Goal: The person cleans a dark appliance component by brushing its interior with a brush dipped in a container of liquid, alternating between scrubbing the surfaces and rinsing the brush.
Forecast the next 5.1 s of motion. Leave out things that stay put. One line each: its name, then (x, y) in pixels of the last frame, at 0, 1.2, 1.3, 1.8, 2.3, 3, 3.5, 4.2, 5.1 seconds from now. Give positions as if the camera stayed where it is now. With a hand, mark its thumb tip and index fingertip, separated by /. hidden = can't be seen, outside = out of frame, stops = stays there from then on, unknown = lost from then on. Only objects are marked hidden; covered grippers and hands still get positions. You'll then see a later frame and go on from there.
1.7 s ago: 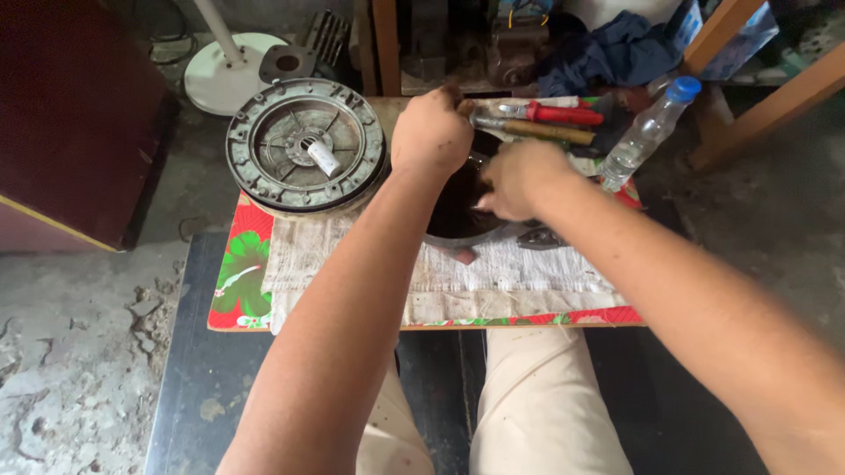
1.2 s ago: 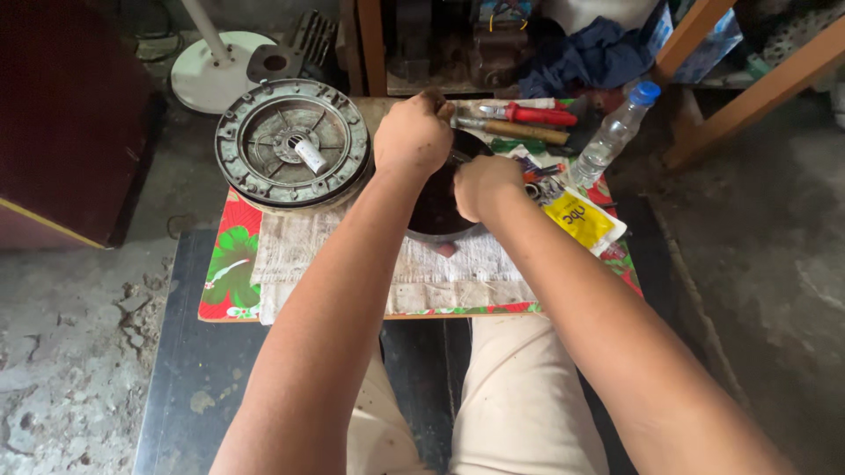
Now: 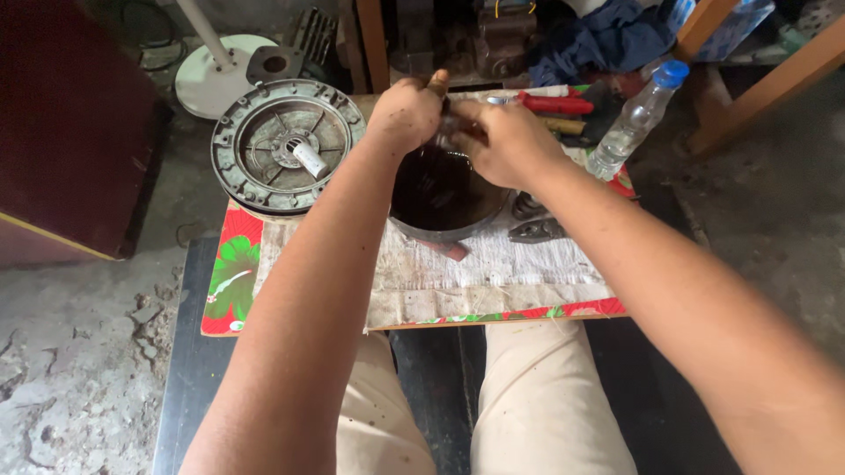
dark brown round metal disc: (425, 156) (424, 151) (426, 154) (432, 157) (423, 154) (440, 165) (442, 163) (435, 157) (434, 149)
small orange-handled brush: (475, 140) (478, 166) (478, 161) (491, 167) (492, 165) (489, 186) (507, 174) (527, 136) (475, 191)
left hand: (443, 73)/(430, 88) (431, 71)/(419, 91) (438, 74)/(424, 93) (447, 77)/(432, 96) (446, 81)/(446, 67) (480, 109)/(471, 99) (459, 70)/(444, 86) (450, 58)/(424, 103) (439, 88)/(422, 83)
right hand: (455, 138)/(449, 114) (468, 175)/(456, 157) (462, 166)/(453, 148) (466, 172)/(462, 155) (481, 180)/(470, 159) (488, 194)/(480, 186) (497, 190)/(483, 174) (517, 148)/(513, 127) (479, 196)/(463, 192)

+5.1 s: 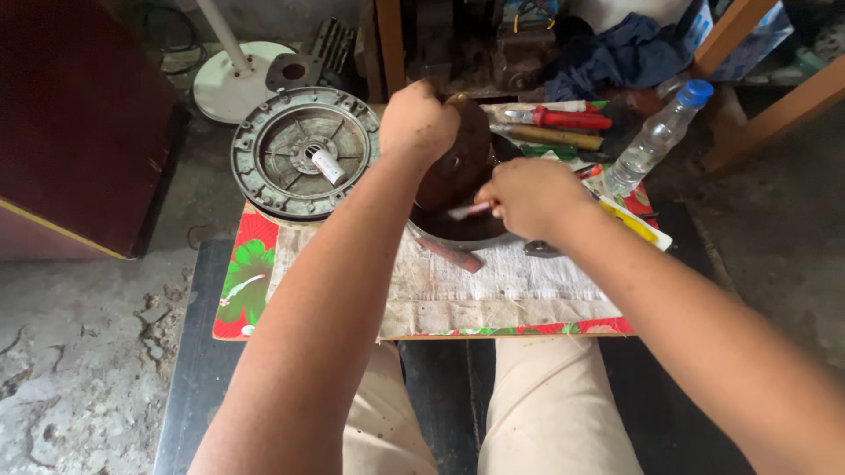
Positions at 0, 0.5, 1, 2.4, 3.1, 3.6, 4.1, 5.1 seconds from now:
dark brown round metal disc: (454, 158) (478, 154) (475, 157) (464, 157) stops
small orange-handled brush: (495, 202) (546, 135) (542, 146) (513, 189) (502, 174) (533, 140) (511, 155) (528, 178)
left hand: (462, 99)/(445, 92) (478, 98)/(460, 98) (470, 95)/(463, 95) (464, 91)/(455, 84) (459, 63)/(450, 87) (460, 69)/(452, 76) (453, 66)/(457, 93) (457, 88)/(454, 88)
right hand: (499, 207)/(482, 202) (531, 134)/(527, 108) (532, 152)/(528, 139) (514, 194)/(499, 182) (481, 181)/(472, 161) (521, 146)/(515, 127) (495, 155)/(484, 138) (525, 185)/(513, 177)

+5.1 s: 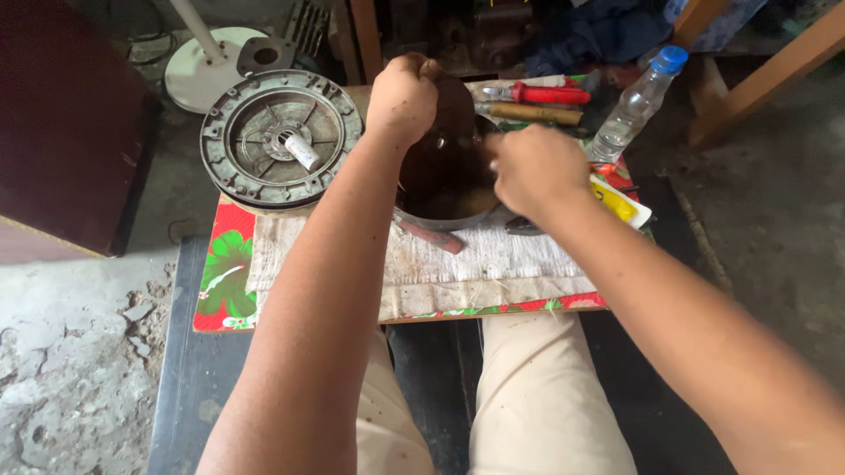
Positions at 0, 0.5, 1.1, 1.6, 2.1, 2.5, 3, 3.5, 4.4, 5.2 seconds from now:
dark brown round metal disc: (440, 140) (440, 143) (433, 134) (441, 133) (440, 136) (439, 137) (439, 133) (436, 142) (430, 123) (414, 135)
small orange-handled brush: (508, 156) (515, 114) (501, 142) (511, 171) (501, 160) (500, 161) (505, 170) (535, 130) (480, 168) (474, 169)
left hand: (433, 65)/(431, 65) (439, 65)/(430, 69) (430, 62)/(426, 60) (442, 70)/(428, 66) (444, 78)/(430, 63) (441, 78)/(423, 66) (441, 77)/(423, 65) (443, 82)/(424, 69) (445, 79)/(423, 55) (414, 65)/(407, 72)
right hand: (505, 163)/(493, 155) (496, 115)/(489, 86) (502, 145)/(475, 123) (499, 175)/(488, 169) (500, 179)/(487, 175) (497, 168)/(483, 170) (497, 175)/(482, 175) (519, 131)/(507, 112) (472, 180)/(470, 184) (465, 165)/(456, 147)

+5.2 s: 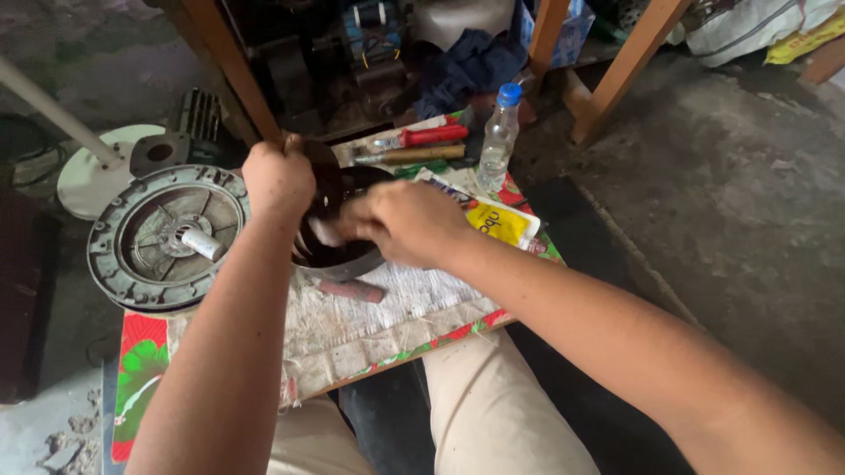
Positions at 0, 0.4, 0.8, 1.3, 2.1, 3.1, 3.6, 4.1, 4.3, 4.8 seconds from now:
small orange-handled brush: (370, 222) (369, 229) (386, 199) (371, 211) (377, 167) (359, 210) (365, 193) (367, 172) (372, 217) (380, 161)
left hand: (296, 135)/(294, 142) (287, 139)/(287, 150) (308, 134)/(309, 138) (313, 130)/(311, 147) (303, 133)/(302, 147) (283, 135)/(284, 150) (294, 135)/(295, 148) (287, 133)/(290, 143) stops
right hand: (359, 220)/(347, 205) (364, 234)/(344, 224) (366, 206)/(355, 198) (367, 225)/(354, 221) (362, 175)/(346, 164) (364, 216)/(335, 214) (354, 210)/(344, 209) (353, 182)/(338, 166) (371, 226)/(348, 221) (362, 167)/(345, 146)

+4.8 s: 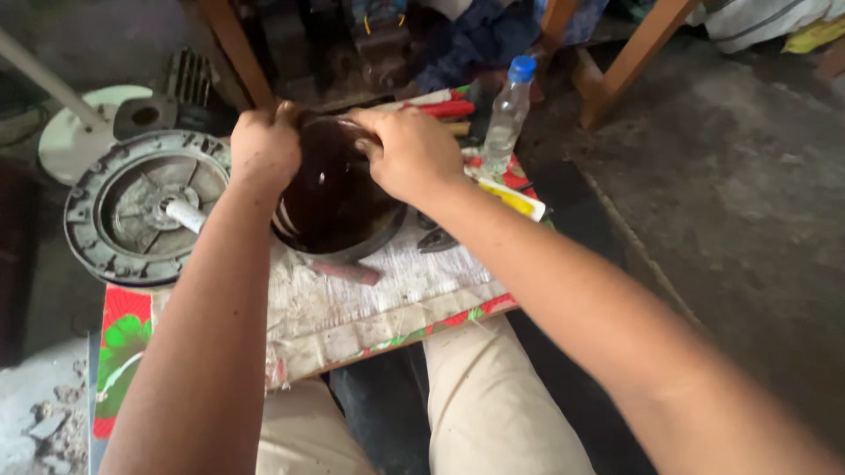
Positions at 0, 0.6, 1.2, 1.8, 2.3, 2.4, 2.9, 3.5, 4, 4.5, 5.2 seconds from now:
dark brown round metal disc: (318, 178) (321, 175) (314, 180) (314, 180) (314, 175) (312, 175) (323, 160) (317, 161) (317, 168) (323, 177) (314, 171)
small orange-handled brush: (385, 140) (400, 136) (383, 179) (364, 145) (366, 202) (386, 198) (408, 177) (408, 179) (379, 189) (410, 168) (388, 149)
left hand: (291, 103)/(294, 114) (294, 107)/(291, 126) (283, 108)/(285, 122) (285, 111)/(285, 128) (276, 106)/(279, 124) (285, 106)/(285, 123) (330, 117)/(297, 111) (317, 110)/(294, 114) (285, 96)/(297, 111) (305, 109)/(302, 113) (290, 109)/(293, 113)
right hand: (366, 146)/(349, 122) (382, 148)/(366, 138) (370, 187)/(352, 179) (344, 147)/(337, 126) (361, 216)/(341, 207) (376, 210)/(359, 202) (404, 193)/(387, 193) (402, 187)/(398, 178) (355, 199)/(348, 179) (378, 174)/(376, 165) (364, 165)/(366, 152)

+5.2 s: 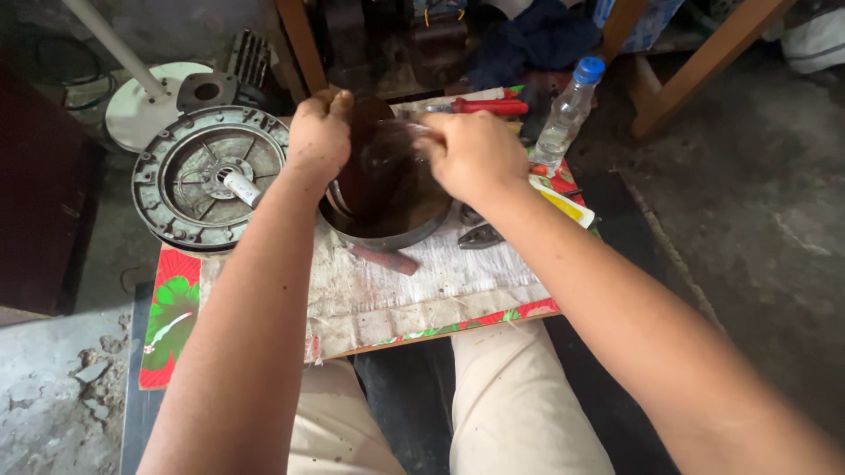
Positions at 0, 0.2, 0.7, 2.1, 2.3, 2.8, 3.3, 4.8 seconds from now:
dark brown round metal disc: (363, 158) (371, 160) (371, 158) (373, 165) (371, 162) (376, 164) (359, 152) (198, 159)
small orange-handled brush: (442, 142) (437, 181) (436, 165) (417, 135) (415, 122) (445, 198) (446, 194) (450, 183)
left hand: (349, 96)/(350, 100) (353, 96)/(354, 105) (351, 98)/(352, 106) (352, 107)/(351, 114) (347, 104)/(352, 107) (360, 101)/(361, 107) (372, 105)/(348, 110) (255, 189)/(234, 147)
right hand: (417, 156)/(420, 144) (409, 187)/(406, 176) (406, 172)/(402, 159) (394, 141)/(395, 121) (398, 126)/(399, 107) (416, 205)/(420, 203) (421, 199)/(429, 194) (430, 199)/(435, 190)

